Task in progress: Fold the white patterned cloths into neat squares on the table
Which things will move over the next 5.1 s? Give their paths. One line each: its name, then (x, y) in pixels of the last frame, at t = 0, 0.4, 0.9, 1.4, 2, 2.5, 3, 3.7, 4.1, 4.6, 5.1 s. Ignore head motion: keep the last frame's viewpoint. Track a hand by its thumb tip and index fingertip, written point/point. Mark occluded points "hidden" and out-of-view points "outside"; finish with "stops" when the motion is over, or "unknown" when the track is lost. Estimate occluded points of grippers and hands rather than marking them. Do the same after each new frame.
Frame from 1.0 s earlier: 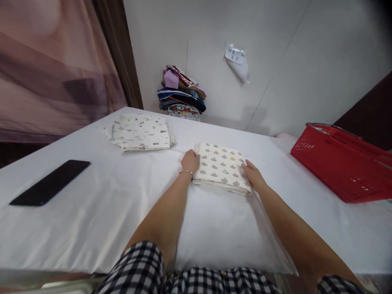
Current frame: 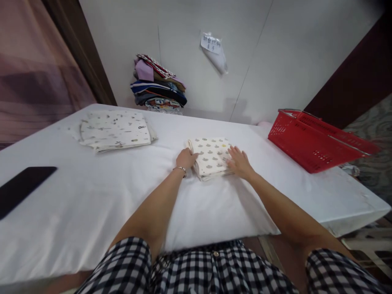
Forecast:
left hand: (197, 154)/(192, 156) (196, 154)/(191, 157) (196, 153)/(191, 157) (192, 153)/(189, 155) (190, 155)/(188, 154) (191, 154)/(188, 153) (191, 153)/(188, 153) (192, 152)/(189, 153) (193, 149)/(189, 154) (200, 177)/(197, 173) (200, 175)/(197, 172)
right hand: (227, 162)/(228, 152) (219, 168)/(218, 156) (202, 176)/(200, 161) (196, 178)/(192, 164) (188, 147)/(187, 144) (204, 144)/(204, 139) (218, 148)/(218, 142) (236, 155)/(235, 156) (249, 155)/(244, 154) (243, 168)/(242, 158) (245, 168)/(241, 159)

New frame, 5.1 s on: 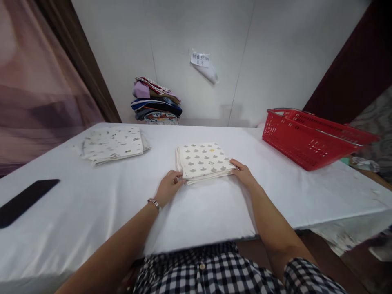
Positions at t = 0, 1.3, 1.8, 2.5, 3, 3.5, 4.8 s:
left hand: (185, 180)/(183, 177) (189, 182)/(191, 177) (187, 182)/(190, 178) (187, 182)/(190, 177) (188, 183)/(190, 179) (186, 179)/(190, 180) (184, 165)/(177, 161)
right hand: (233, 171)/(229, 161) (232, 168)/(230, 159) (233, 170)/(233, 158) (226, 181)/(215, 168) (207, 190)/(202, 174) (197, 192)/(193, 176) (208, 143)/(214, 138)

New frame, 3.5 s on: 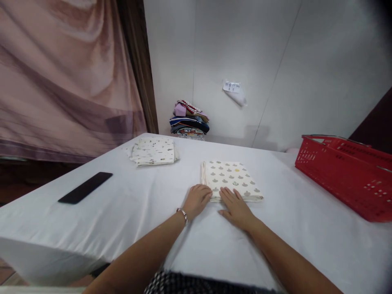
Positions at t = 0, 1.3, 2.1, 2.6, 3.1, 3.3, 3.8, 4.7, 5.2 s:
folded white cloth with gray motifs: (229, 180) (227, 178) (224, 170) stops
left hand: (212, 194)/(214, 196) (210, 179)/(203, 173) (200, 172)/(201, 170) (201, 166)/(203, 162) stops
right hand: (220, 211)/(217, 192) (233, 160)/(240, 156) (210, 183)/(210, 181) (214, 182)/(215, 184) (215, 181)/(213, 182) (215, 181)/(213, 182) (214, 183)/(214, 185) (215, 180)/(210, 178) (214, 183)/(210, 179)

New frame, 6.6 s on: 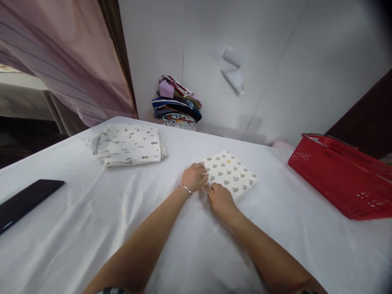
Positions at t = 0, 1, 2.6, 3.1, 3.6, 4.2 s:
folded white cloth with gray motifs: (227, 175) (222, 179) (230, 176) (237, 180) stops
left hand: (205, 175)/(206, 176) (205, 177)/(206, 178) (216, 182)/(216, 183) (216, 181)/(219, 180) (207, 177)/(208, 171) (215, 175)/(210, 170)
right hand: (210, 195)/(206, 189) (219, 166)/(220, 158) (254, 170)/(255, 167) (261, 170)/(268, 168) (263, 189)/(271, 186) (256, 190)/(262, 182)

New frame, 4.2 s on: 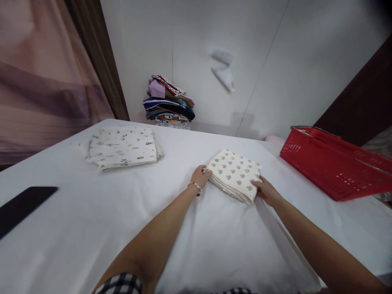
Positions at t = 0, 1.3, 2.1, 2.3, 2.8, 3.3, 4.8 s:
folded white cloth with gray motifs: (233, 174) (242, 187) stops
left hand: (211, 171)/(206, 167) (219, 202)/(214, 198) (217, 198)/(215, 197) (216, 196)/(216, 199) (215, 196)/(214, 199) (214, 199)/(218, 199) (220, 203)/(216, 198)
right hand: (251, 182)/(256, 174) (226, 202)/(222, 199) (226, 196)/(223, 199) stops

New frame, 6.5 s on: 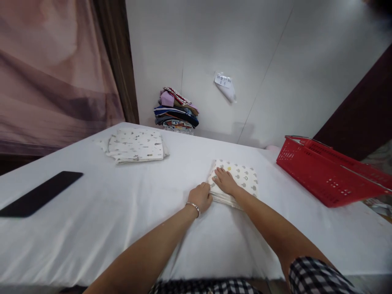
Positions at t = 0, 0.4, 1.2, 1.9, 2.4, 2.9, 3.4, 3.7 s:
folded white cloth with gray motifs: (233, 183) (232, 182) (232, 182) (233, 182) (235, 182) (225, 181) stops
left hand: (208, 194)/(209, 193) (208, 195)/(210, 192) (207, 194)/(208, 193) (207, 184)/(207, 184) (216, 179)/(210, 178) (204, 172)/(197, 171) (238, 208)/(236, 200) (236, 212)/(237, 205)
right hand: (214, 178)/(214, 170) (211, 176)/(213, 168) (217, 169)/(218, 164) (256, 189)/(262, 185) (255, 186)/(253, 189) (242, 193)/(242, 188) (245, 195)/(246, 188) (245, 199)/(250, 190)

